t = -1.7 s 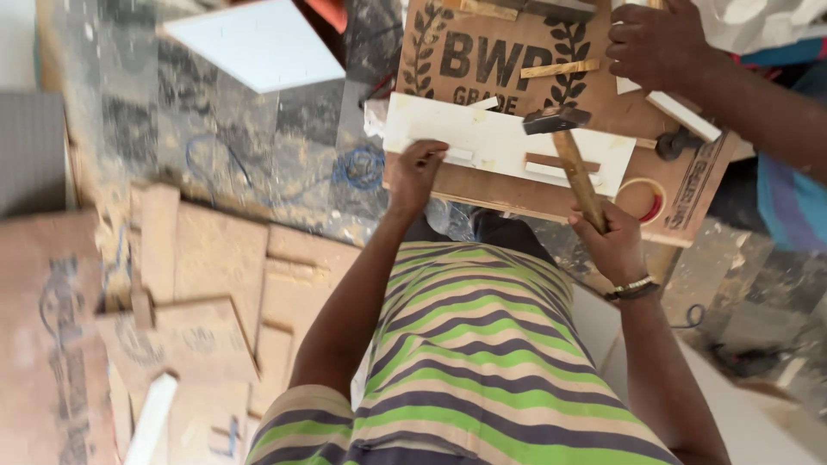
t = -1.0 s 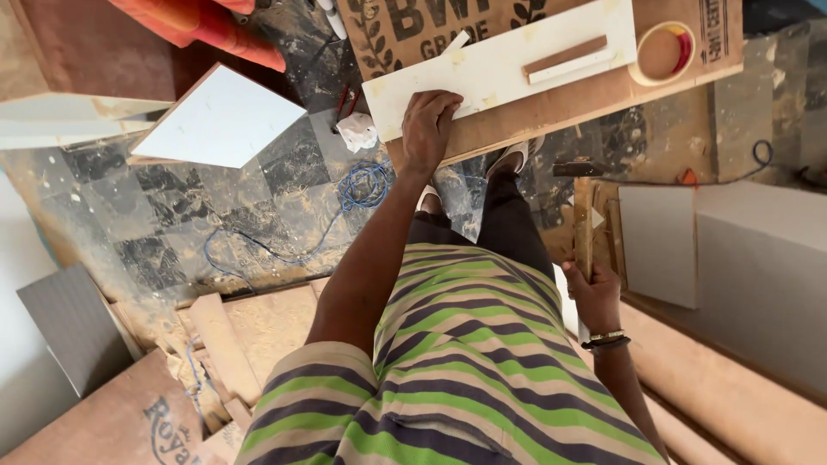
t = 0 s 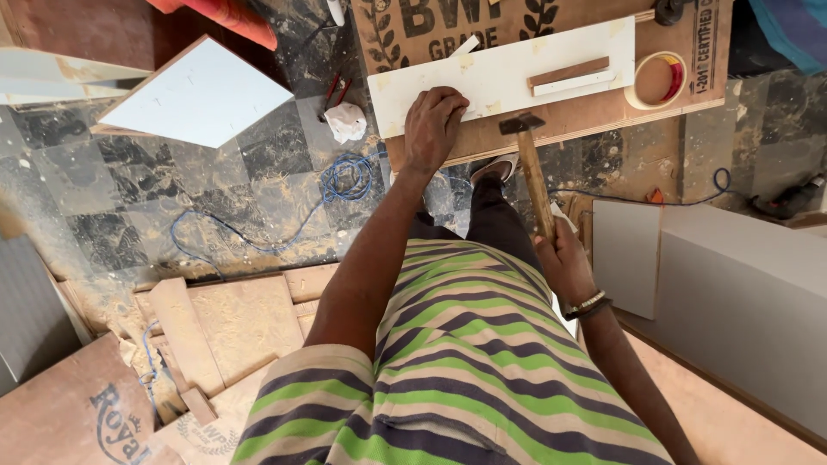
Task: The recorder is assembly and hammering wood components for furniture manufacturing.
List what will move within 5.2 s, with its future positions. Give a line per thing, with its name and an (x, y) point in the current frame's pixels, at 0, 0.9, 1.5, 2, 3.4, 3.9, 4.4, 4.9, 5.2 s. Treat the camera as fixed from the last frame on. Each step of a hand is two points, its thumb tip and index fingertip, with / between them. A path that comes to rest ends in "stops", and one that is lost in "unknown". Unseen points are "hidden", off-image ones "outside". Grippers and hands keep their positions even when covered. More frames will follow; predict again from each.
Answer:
wooden-handled hammer: (534, 174) (512, 162) (519, 161) (495, 151) (497, 148) (515, 143) (539, 166) (487, 160) (517, 158)
right hand: (540, 235)/(542, 229) (521, 224)/(523, 220) (521, 227)/(524, 224) (504, 214)/(514, 200) (504, 214)/(506, 203) (508, 209)/(516, 200) (514, 215)/(522, 199) (500, 212)/(504, 194) (509, 206)/(511, 195)

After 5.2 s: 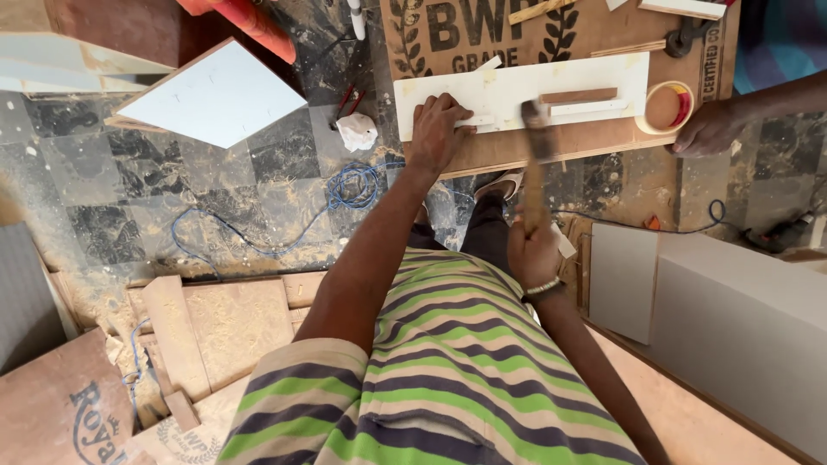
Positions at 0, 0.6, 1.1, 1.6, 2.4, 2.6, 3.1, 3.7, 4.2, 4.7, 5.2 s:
wooden-handled hammer: (535, 168) (530, 146) (590, 154) (581, 45) (598, 44) stops
narrow white plywood board with attached strips: (521, 97) (521, 97) (521, 97) (521, 97) (523, 121) (524, 122) (530, 114) (533, 101) (510, 126) (502, 125) (497, 128)
left hand: (472, 131)/(467, 116) (472, 128)/(468, 112) (480, 127)/(477, 114) (494, 156)/(488, 122) (480, 153)/(481, 129) (482, 153)/(482, 128) (489, 146)/(483, 119) (491, 137)/(487, 97) (442, 144)/(430, 113) (387, 133)/(379, 124) (369, 129)/(367, 122)
right hand: (520, 216)/(522, 206) (533, 211)/(540, 195) (592, 212)/(604, 195) (617, 76)/(620, 48) outside outside (691, 8)/outside (622, 100)/(621, 56) (600, 126)/(594, 98) (609, 125)/(610, 96) (607, 134)/(611, 104)

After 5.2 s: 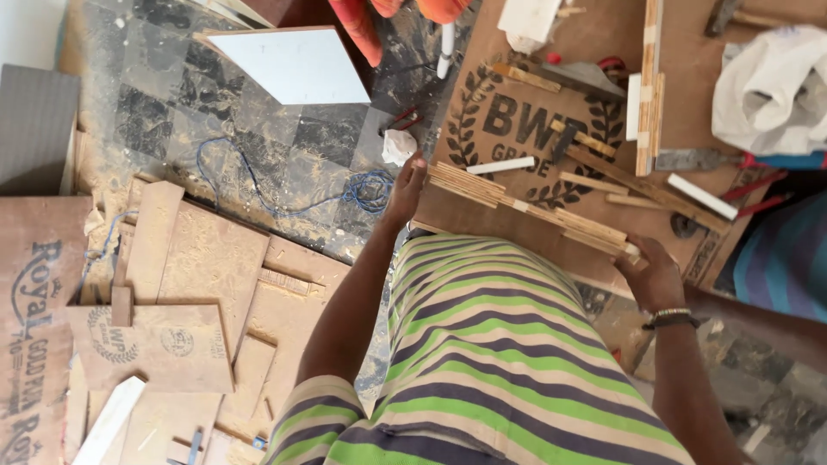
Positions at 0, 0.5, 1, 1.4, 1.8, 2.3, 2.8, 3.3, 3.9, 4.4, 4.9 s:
narrow white plywood board with attached strips: (526, 208) (519, 207) (502, 204) (493, 213) (515, 197) (569, 146) (661, 66) (715, 6) outside outside outside
narrow white plywood board with white blocks: (650, 65) (650, 65) (650, 65) (650, 65) (650, 65) (650, 65) (656, 8) (730, 4) outside outside outside
left hand: (419, 160)/(421, 152) (377, 150)/(401, 147) (364, 127)/(390, 124) (395, 108)/(416, 119) (442, 67)/(452, 75) (584, 171)/(559, 141) (663, 91)/(620, 66) (714, 14)/(673, 16) (692, 10)/(673, 10) (695, 5)/outside (694, 36)/(656, 27)
right hand: (613, 259)/(628, 235) (620, 258)/(641, 235) (597, 275)/(612, 260) (570, 298)/(575, 257) (557, 253)/(551, 253) (599, 216)/(589, 226) (633, 114)/(656, 94) (690, 106)/(700, 95) (687, 101)/(696, 91) (670, 98)/(689, 83) (669, 104)/(702, 84)

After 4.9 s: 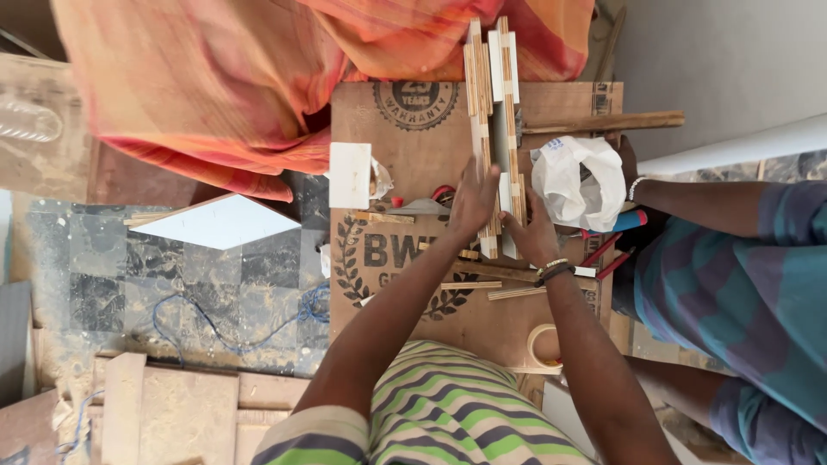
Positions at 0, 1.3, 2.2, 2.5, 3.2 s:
narrow white plywood board with white blocks: (509, 129) (491, 146) stops
left hand: (494, 166)/(471, 154) (254, 368)/(250, 366) (220, 364)/(207, 356) (191, 326)/(183, 317) (186, 274)/(182, 269)
right hand: (501, 214)/(526, 187) (320, 412)/(327, 406) (407, 415)/(402, 407) (363, 436)/(363, 426) (328, 351)/(332, 344)

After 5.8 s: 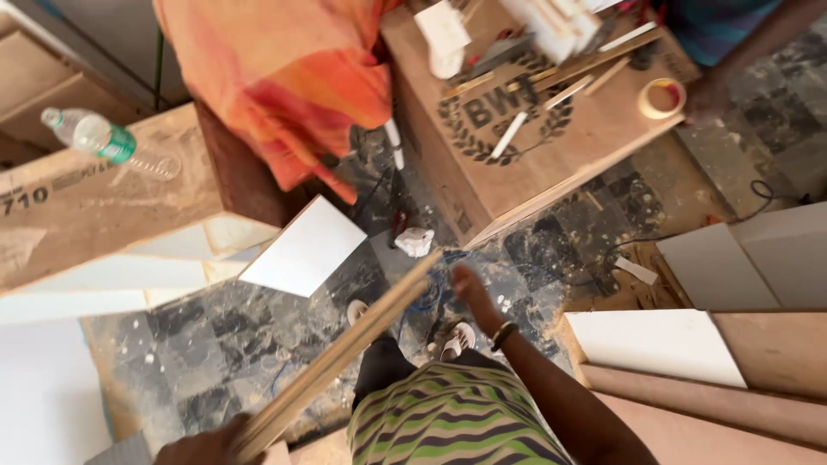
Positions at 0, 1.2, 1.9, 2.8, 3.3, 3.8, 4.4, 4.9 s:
plywood panel with brown and white faces: (339, 354) (593, 150) (595, 180) (558, 165) (548, 180) (577, 178) (560, 171) (543, 191)
white laminated plywood panel: (346, 363) (593, 180) (604, 222) (578, 219) (575, 235) (555, 141) (555, 141) hidden
left hand: (277, 454)/(261, 415) (537, 210)/(519, 183) (485, 219)/(491, 239) (480, 198)/(471, 197) (483, 220)/(470, 228) (514, 210)/(485, 219) (469, 169)/(450, 179) (490, 209)/(444, 216)
right hand: (451, 289)/(449, 272) (707, 107)/(660, 112) (691, 131)/(665, 149) (649, 141)/(632, 142) (629, 162)/(628, 161) (666, 167)/(659, 163) (643, 138)/(644, 148) (613, 167)/(625, 151)

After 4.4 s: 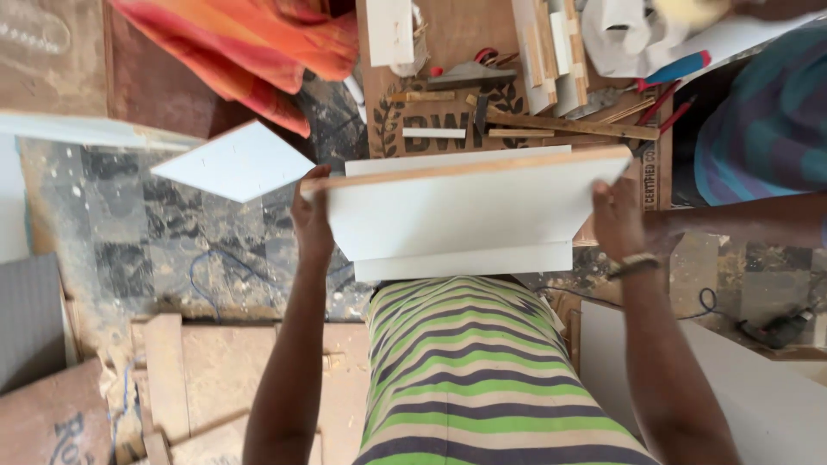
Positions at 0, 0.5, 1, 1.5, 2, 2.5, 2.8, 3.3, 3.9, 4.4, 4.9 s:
plywood panel with brown and white faces: (465, 207) (461, 208) (467, 209) (464, 213) (456, 208) (439, 214) (433, 223) (406, 219) (401, 195) (395, 186) (393, 177)
white laminated plywood panel: (463, 262) hidden hidden hidden hidden hidden hidden hidden hidden hidden (352, 239)
left hand: (311, 182)/(321, 170) (391, 206)/(340, 192) (392, 220)/(350, 200) (386, 220)/(352, 201) (375, 230)/(362, 232) (355, 202)/(345, 197) (353, 196)/(344, 181) (337, 244)/(294, 246) (402, 260)/(388, 261) (401, 254)/(388, 251) (414, 238)/(381, 250)
right hand: (603, 199)/(605, 208) (556, 215)/(583, 201) (563, 217)/(574, 210) (561, 219)/(573, 214) (552, 234)/(566, 236) (513, 278)/(524, 281) (496, 306)/(508, 310) (499, 254)/(511, 264) (455, 172)/(461, 160) (453, 162)/(459, 154) (445, 153)/(456, 145)

